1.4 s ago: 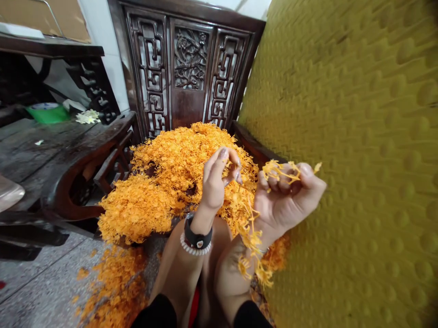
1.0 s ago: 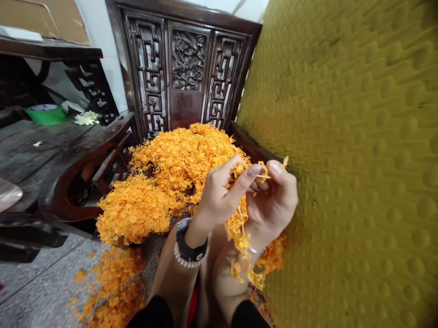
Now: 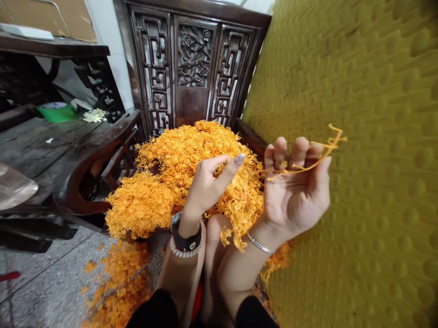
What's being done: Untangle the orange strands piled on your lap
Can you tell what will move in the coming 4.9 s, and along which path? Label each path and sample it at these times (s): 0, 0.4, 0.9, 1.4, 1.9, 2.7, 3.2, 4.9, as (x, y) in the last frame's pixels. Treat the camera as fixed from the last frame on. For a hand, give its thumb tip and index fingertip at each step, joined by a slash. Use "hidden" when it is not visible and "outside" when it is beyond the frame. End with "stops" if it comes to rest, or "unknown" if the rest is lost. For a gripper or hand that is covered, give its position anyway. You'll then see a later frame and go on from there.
orange branched plastic strand: (267, 180) (277, 194) (267, 179) (277, 169) (296, 182) (281, 173) (279, 176) (296, 177)
left hand: (243, 159)/(231, 180) (259, 184)/(234, 200) (245, 158)/(237, 172) (250, 161)/(241, 178) (198, 143)/(203, 173) (265, 185)/(244, 177) (248, 164)/(238, 179) (267, 177)/(253, 188)
right hand: (336, 156)/(321, 149) (339, 171)/(386, 164) (290, 152)/(259, 153) (251, 163)/(247, 187) (299, 173)/(283, 204) (275, 145)/(252, 164) (255, 150)/(253, 172) (280, 145)/(271, 175)

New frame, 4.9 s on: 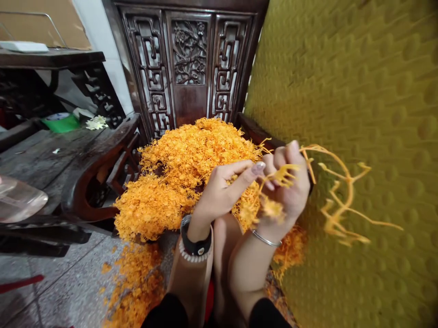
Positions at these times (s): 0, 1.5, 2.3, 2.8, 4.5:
orange branched plastic strand: (308, 178) (311, 187) (293, 195) (336, 256) (340, 239)
left hand: (275, 179)/(260, 191) (270, 191)/(256, 195) (239, 155)/(230, 181) (224, 162)/(224, 187) (227, 150)/(229, 147)
right hand: (287, 143)/(279, 176) (288, 146)/(270, 172) (297, 145)/(286, 175) (364, 188)/(352, 218) outside/(397, 252)

